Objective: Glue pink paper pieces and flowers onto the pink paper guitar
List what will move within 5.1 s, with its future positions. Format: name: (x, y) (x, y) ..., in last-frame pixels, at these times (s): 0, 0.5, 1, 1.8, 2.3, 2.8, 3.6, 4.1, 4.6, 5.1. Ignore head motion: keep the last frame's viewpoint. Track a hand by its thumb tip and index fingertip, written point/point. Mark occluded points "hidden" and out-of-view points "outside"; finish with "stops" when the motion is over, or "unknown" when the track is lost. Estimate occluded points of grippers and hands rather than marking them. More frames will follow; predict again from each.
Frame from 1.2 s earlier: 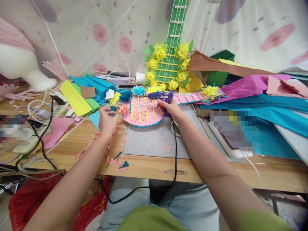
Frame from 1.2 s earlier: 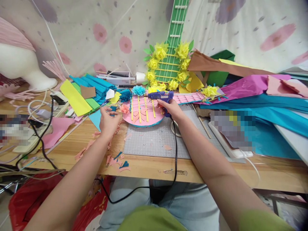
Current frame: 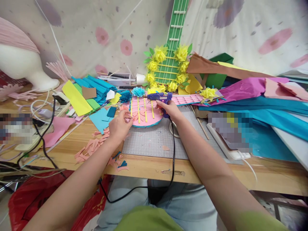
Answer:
dark blue hot glue gun: (162, 98) (162, 98) (162, 98) (162, 98) (152, 98) (152, 99) (148, 109) stops
left hand: (131, 120)/(129, 114) (135, 122)/(132, 114) (132, 120)/(132, 114) (133, 120)/(133, 112) (135, 116)/(129, 113) (130, 117)/(120, 115) stops
right hand: (156, 101)/(158, 107) (156, 101)/(157, 107) (156, 101)/(157, 108) (156, 101)/(158, 107) (146, 104)/(146, 107) (146, 103)/(147, 110) (146, 115)/(155, 119) stops

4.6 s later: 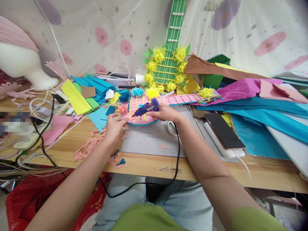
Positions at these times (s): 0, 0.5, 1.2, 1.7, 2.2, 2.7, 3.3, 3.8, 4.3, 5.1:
dark blue hot glue gun: (147, 108) (148, 108) (150, 106) (159, 97) (158, 99) stops
small pink paper piece: (129, 118) (130, 118) (129, 117) (118, 118) (115, 116) (118, 110) (120, 112) (119, 111) hidden hidden
left hand: (130, 118)/(120, 115) (131, 117)/(120, 114) (129, 117)/(118, 114) (119, 118)/(111, 114) (116, 117)/(108, 112) (119, 113)/(113, 107) (121, 110)/(118, 107) (116, 103)/(117, 107) (126, 116)/(127, 113) (131, 119)/(133, 118)
right hand: (145, 114)/(154, 117) (145, 113)/(154, 117) (147, 111)/(155, 115) (153, 99)/(157, 108) (153, 101)/(157, 109) stops

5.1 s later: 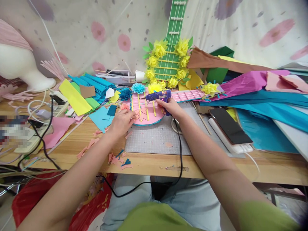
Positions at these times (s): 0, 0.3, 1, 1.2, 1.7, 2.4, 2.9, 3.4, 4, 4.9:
dark blue hot glue gun: (161, 97) (161, 97) (161, 97) (161, 97) (157, 94) (143, 105) (150, 99) (149, 98) (148, 97) (143, 109)
small pink paper piece: (135, 116) (136, 115) (135, 115) (135, 116) (134, 117) (130, 114) (131, 114) (131, 111) (124, 116) (123, 116)
left hand: (134, 118)/(136, 117) (134, 118)/(136, 115) (136, 118)/(134, 113) (136, 118)/(134, 115) (139, 119)/(132, 116) (130, 113)/(122, 112) (133, 113)/(126, 114) (132, 113)/(125, 114) (124, 114)/(116, 116) (121, 115)/(113, 117)
right hand: (155, 99)/(160, 107) (155, 99)/(160, 107) (155, 100)/(160, 107) (155, 99)/(160, 107) (149, 100)/(151, 102) (136, 110)/(136, 110) (140, 104)/(143, 103) unknown

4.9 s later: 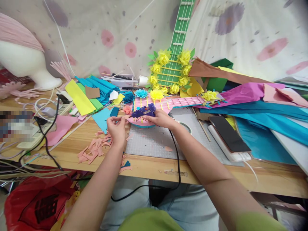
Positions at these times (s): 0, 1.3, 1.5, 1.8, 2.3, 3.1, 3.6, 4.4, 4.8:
dark blue hot glue gun: (145, 112) (145, 112) (145, 112) (145, 112) (146, 111) (190, 114) (192, 117) stops
small pink paper piece: (126, 118) (125, 118) (125, 118) (125, 118) (125, 118) (126, 115) (135, 111) (128, 103) (131, 108)
left hand: (124, 117)/(116, 118) (122, 117)/(115, 119) (122, 117)/(115, 119) (122, 117)/(115, 119) (122, 116)/(115, 118) (125, 116)/(115, 115) (136, 116)/(134, 106) (127, 106)/(127, 96) (130, 111)/(131, 102)
right hand: (142, 117)/(146, 118) (142, 117)/(145, 118) (142, 117)/(144, 118) (141, 118)/(147, 121) (143, 117)/(150, 121) (184, 118)/(187, 118) (164, 124)/(170, 119) (138, 112)/(141, 104) (138, 110)/(143, 105)

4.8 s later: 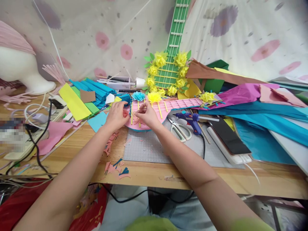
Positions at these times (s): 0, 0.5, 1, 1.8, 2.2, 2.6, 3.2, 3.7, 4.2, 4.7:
left hand: (128, 115)/(128, 105) (125, 113)/(127, 109) (124, 114)/(127, 113) (124, 114)/(126, 114) (123, 114)/(125, 114) (124, 114)/(125, 113) (127, 116)/(125, 108) (126, 115)/(124, 107) (109, 105)/(108, 101) (135, 121)/(137, 119)
right hand: (136, 114)/(141, 109) (131, 115)/(133, 113) (131, 115)/(133, 113) (129, 114)/(132, 114) (132, 118)/(131, 115) (130, 119)/(129, 116) (130, 124)/(128, 116) (128, 125)/(125, 114) (150, 114)/(148, 110) (163, 116)/(163, 117)

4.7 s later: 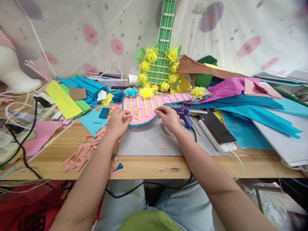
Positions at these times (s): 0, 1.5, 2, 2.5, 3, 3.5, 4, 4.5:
dark blue hot glue gun: (184, 114) (184, 114) (184, 114) (184, 114) (184, 114) (179, 110) (168, 107) (152, 117)
small pink paper piece: (132, 116) (128, 117) (125, 114) (128, 113) (127, 115) (130, 115) stops
left hand: (128, 117)/(130, 115) (125, 117)/(127, 115) (122, 115)/(123, 111) (127, 113)/(127, 112) (131, 115)/(124, 113) (134, 117)/(127, 115) (131, 116)/(127, 115) (131, 116)/(126, 115)
right hand: (156, 111)/(155, 112) (132, 123)/(130, 120) (130, 117)/(129, 116) (130, 113)/(134, 115) (161, 118)/(165, 120) (174, 116)/(179, 116) (162, 114)/(163, 115) (146, 123)/(146, 119)

